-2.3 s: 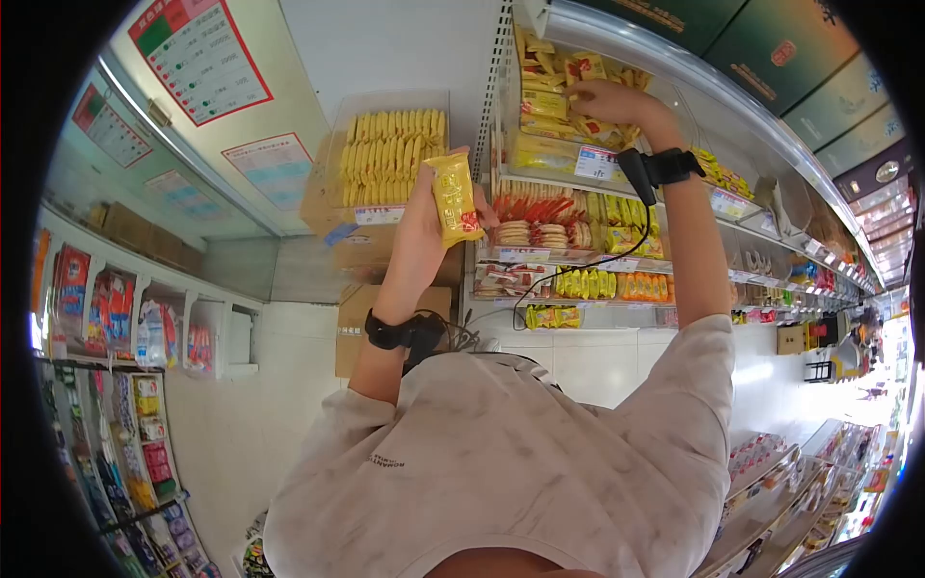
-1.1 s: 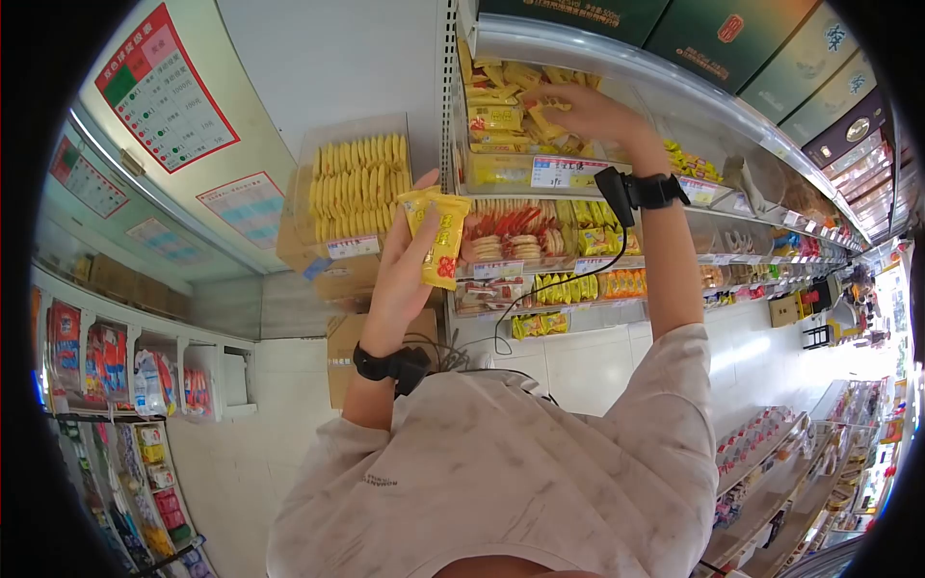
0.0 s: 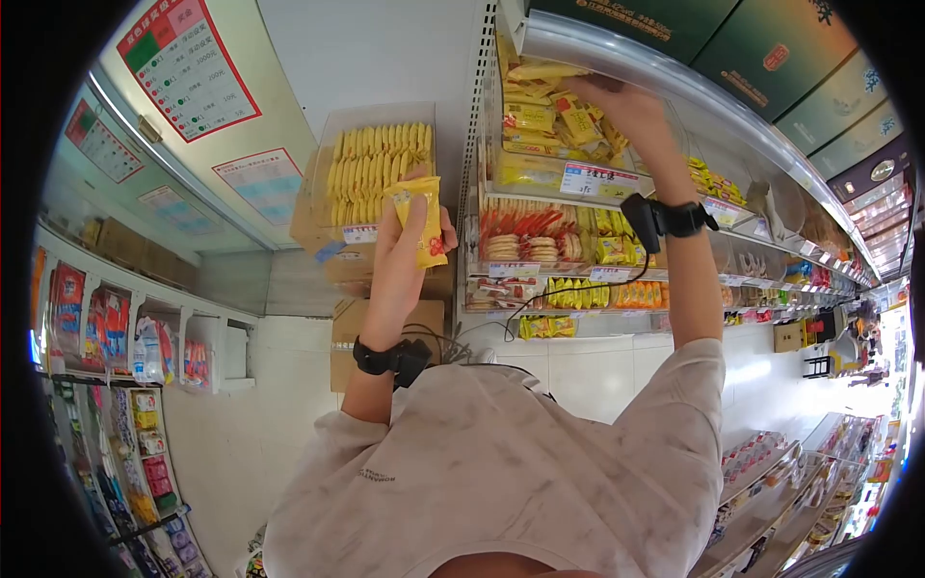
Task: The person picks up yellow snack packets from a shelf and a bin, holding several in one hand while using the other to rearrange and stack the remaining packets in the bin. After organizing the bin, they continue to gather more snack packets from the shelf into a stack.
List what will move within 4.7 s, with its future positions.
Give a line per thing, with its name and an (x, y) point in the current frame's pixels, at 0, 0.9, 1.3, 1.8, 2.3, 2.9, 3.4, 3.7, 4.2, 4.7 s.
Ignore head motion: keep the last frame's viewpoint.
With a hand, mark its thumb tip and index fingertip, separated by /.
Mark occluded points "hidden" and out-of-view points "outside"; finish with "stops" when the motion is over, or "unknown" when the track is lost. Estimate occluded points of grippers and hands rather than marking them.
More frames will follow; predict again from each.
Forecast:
stack of yellow snack packets: (422, 220) (412, 207) (410, 210) (407, 220) (402, 220) (418, 215) (427, 221) (423, 222) (417, 225) (365, 223)
yellow snack packet: hidden hidden hidden hidden hidden (565, 130) (532, 123) stops
yellow snack packet: hidden hidden hidden hidden hidden hidden hidden hidden (597, 155) (611, 117)
left hand: (416, 196)/(428, 172) (401, 199)/(403, 176) (413, 203)/(404, 175) (427, 214)/(406, 173) (399, 205)/(400, 174) (413, 196)/(421, 169) (416, 199)/(429, 179) (413, 201)/(428, 185) (405, 203)/(419, 182) (348, 204)/(364, 196)
right hand: (566, 87)/(575, 70) (441, 231)/(459, 211) (448, 237)/(470, 221) (557, 64)/(567, 56) (559, 73)/(570, 58) (604, 143)/(596, 133) (593, 112)/(592, 87) (613, 140)/(608, 130) (609, 162)/(593, 149) (627, 135)/(635, 123)

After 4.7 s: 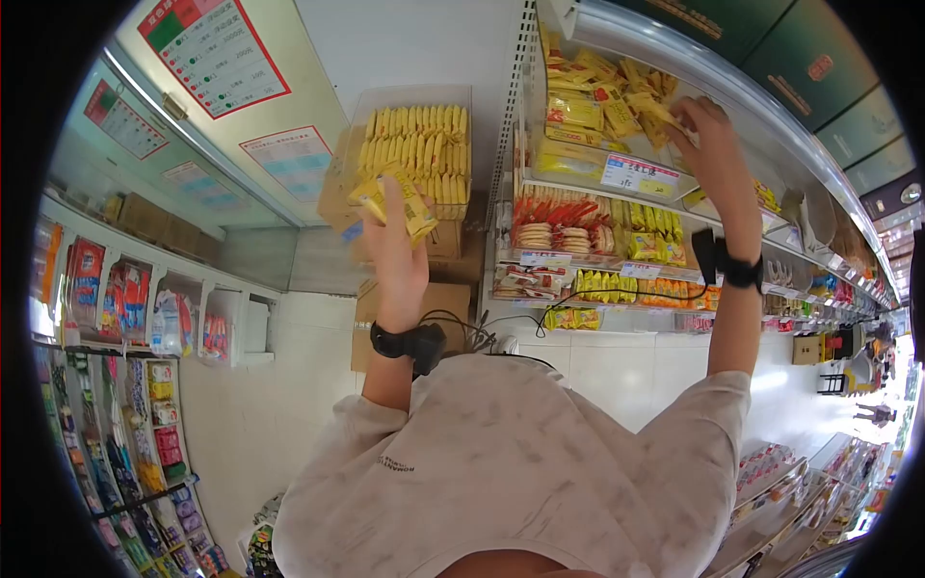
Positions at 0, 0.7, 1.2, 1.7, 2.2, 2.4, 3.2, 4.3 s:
stack of yellow snack packets: (397, 204) (466, 201) (419, 202) (424, 185) (418, 186) (411, 187) (427, 141) hidden
left hand: (381, 183)/(398, 176) (441, 188)/(469, 176) (413, 186)/(424, 173) (420, 179)/(426, 170) (407, 173)/(420, 165) (405, 175)/(418, 170) (432, 181)/(434, 161) (434, 182)/(431, 157)
right hand: (670, 130)/(678, 119) (489, 216)/(492, 189) (426, 210)/(427, 190) (421, 209)/(443, 169) (412, 211)/(436, 169) (408, 212)/(431, 173) (426, 150)/(452, 117) (430, 151)/(450, 147)

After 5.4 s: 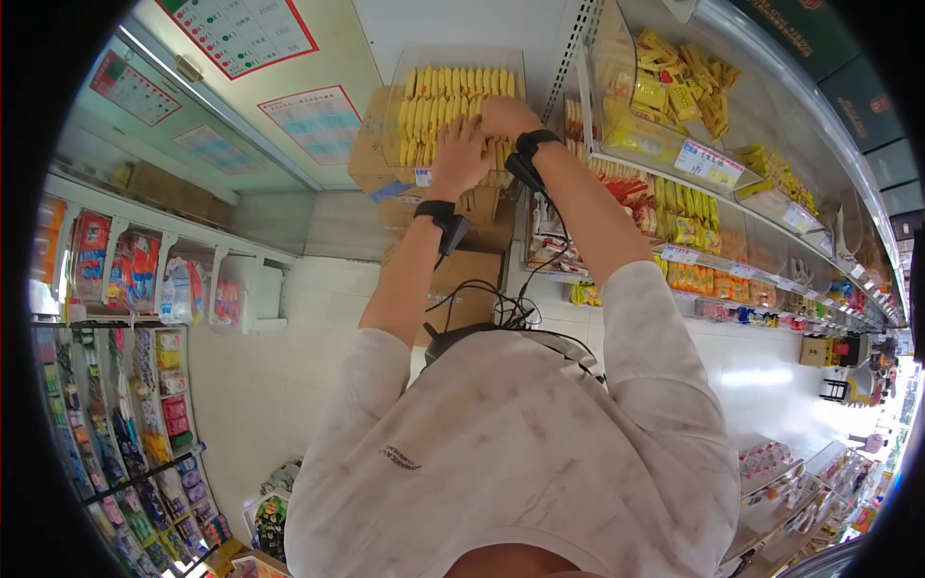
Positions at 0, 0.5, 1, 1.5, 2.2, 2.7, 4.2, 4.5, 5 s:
stack of yellow snack packets: hidden hidden hidden hidden (637, 96) (711, 88) (519, 184) (551, 183) (555, 183)
yellow snack packet: hidden hidden hidden hidden hidden hidden (701, 95) (678, 172) hidden
left hand: (482, 150)/(480, 124) (488, 150)/(488, 122) (484, 151)/(477, 119) (486, 138)/(492, 116) (584, 192)/(600, 170) (570, 172)/(574, 137) (498, 146)/(535, 155) (527, 145)/(570, 162) (536, 157)/(563, 146)
right hand: (486, 126)/(497, 129) (493, 157)/(505, 148) (492, 165)/(501, 151) (646, 203)/(625, 179) (657, 126)/(652, 90) (730, 121)/(735, 78) (693, 107)/(704, 87) (677, 199)/(689, 166) (592, 241)/(591, 194)

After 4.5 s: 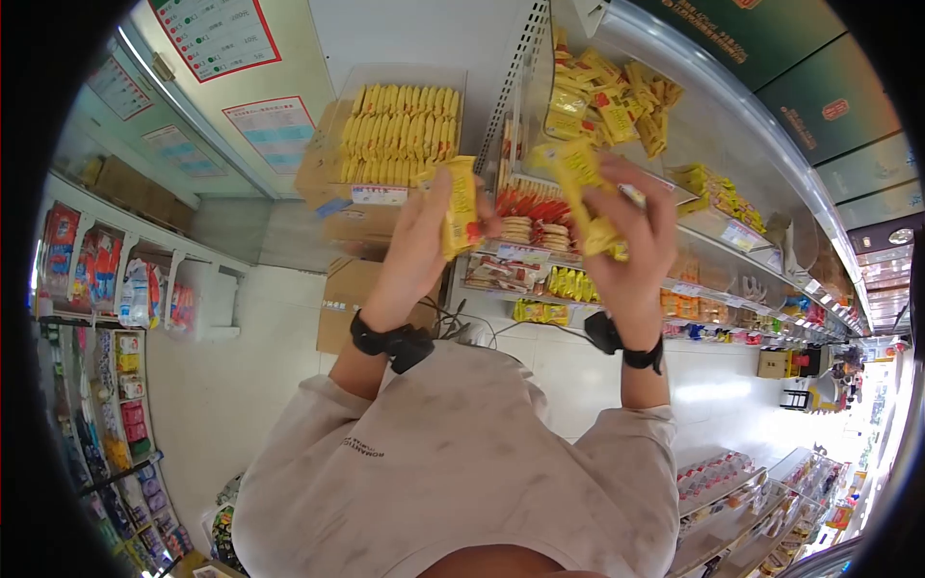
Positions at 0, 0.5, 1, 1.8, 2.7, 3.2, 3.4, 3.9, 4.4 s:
stack of yellow snack packets: (457, 205) (457, 206) (441, 214) (424, 204) (444, 218) (436, 218) (436, 217) (454, 215) (467, 208)
yellow snack packet: hidden hidden (566, 125) (617, 127) hidden hidden hidden hidden hidden
yellow snack packet: hidden hidden hidden hidden hidden hidden hidden (612, 166) (494, 190)
left hand: (433, 169)/(479, 185) (441, 181)/(474, 169) (440, 193)/(462, 176) (419, 181)/(443, 166) (449, 214)/(450, 182) (438, 215)/(435, 181) (436, 213)/(436, 177) (450, 203)/(466, 183) (459, 208)/(461, 181)
right hand: (582, 220)/(589, 186) (490, 263)/(485, 217) (585, 131)/(571, 114) (620, 161)/(634, 132) (668, 131)/(659, 115) (636, 166)/(636, 163) (638, 174)/(635, 164) (629, 195)/(629, 156) (502, 226)/(516, 195)

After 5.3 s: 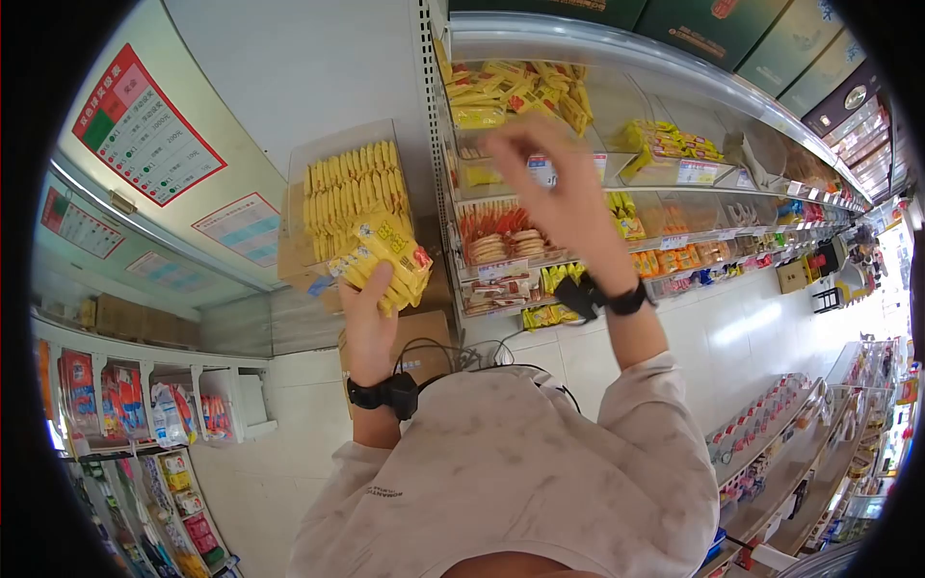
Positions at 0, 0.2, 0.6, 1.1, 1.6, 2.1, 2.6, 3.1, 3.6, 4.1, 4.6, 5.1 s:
stack of yellow snack packets: (383, 262) (386, 258) (392, 262) (394, 261) (389, 261) (387, 262) (352, 303) (305, 337) (301, 315) (321, 262) (316, 226) (319, 229)
yellow snack packet: (478, 116) (478, 116) (480, 124) (465, 140) (465, 96) (525, 188) (374, 284) hidden hidden hidden hidden hidden
left hand: (383, 264)/(361, 237) (387, 263)/(369, 238) (392, 265)/(370, 235) (397, 259)/(378, 231) (393, 260)/(379, 230) (395, 261)/(384, 235) (353, 309)/(340, 279) (298, 336)/(284, 324) (294, 307)/(297, 289) (296, 264)/(312, 245) (298, 222)/(306, 222) (324, 221)/(311, 218)
right hand: (498, 154)/(493, 141) (509, 112)/(499, 98) (504, 132)/(489, 106) (481, 151)/(495, 140) (469, 117)/(482, 95) (523, 209)/(531, 157) (376, 299)/(367, 274) (322, 332)/(315, 316) (314, 332)/(307, 298) (317, 285)/(337, 241) (309, 243)/(333, 221) (315, 255)/(342, 217)

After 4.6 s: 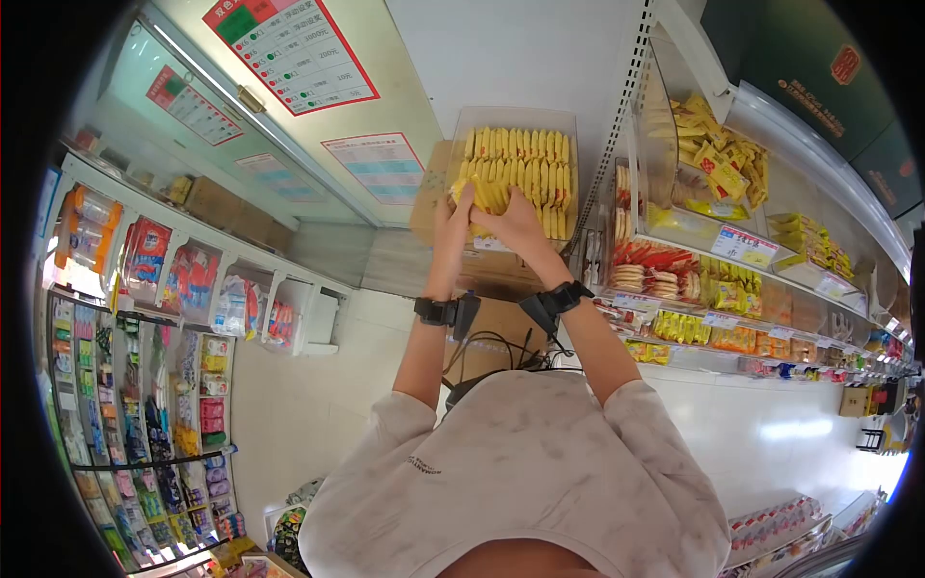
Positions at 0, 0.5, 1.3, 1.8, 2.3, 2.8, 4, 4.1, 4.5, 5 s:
left hand: (468, 188)/(470, 188) (485, 192)/(469, 183) (498, 176)/(485, 179) (495, 192)/(483, 175) (470, 205)/(476, 178) (476, 205)/(473, 192) (476, 205)/(473, 192) (475, 207)/(473, 194) (470, 204)/(469, 195) (470, 186)/(483, 173)
right hand: (471, 212)/(497, 197) (466, 223)/(504, 195) (499, 203)/(515, 197) (498, 209)/(515, 191) (498, 212)/(517, 195) (489, 211)/(513, 193) (493, 217)/(515, 197) (487, 221)/(506, 202) (482, 223)/(508, 197) (489, 224)/(517, 195)

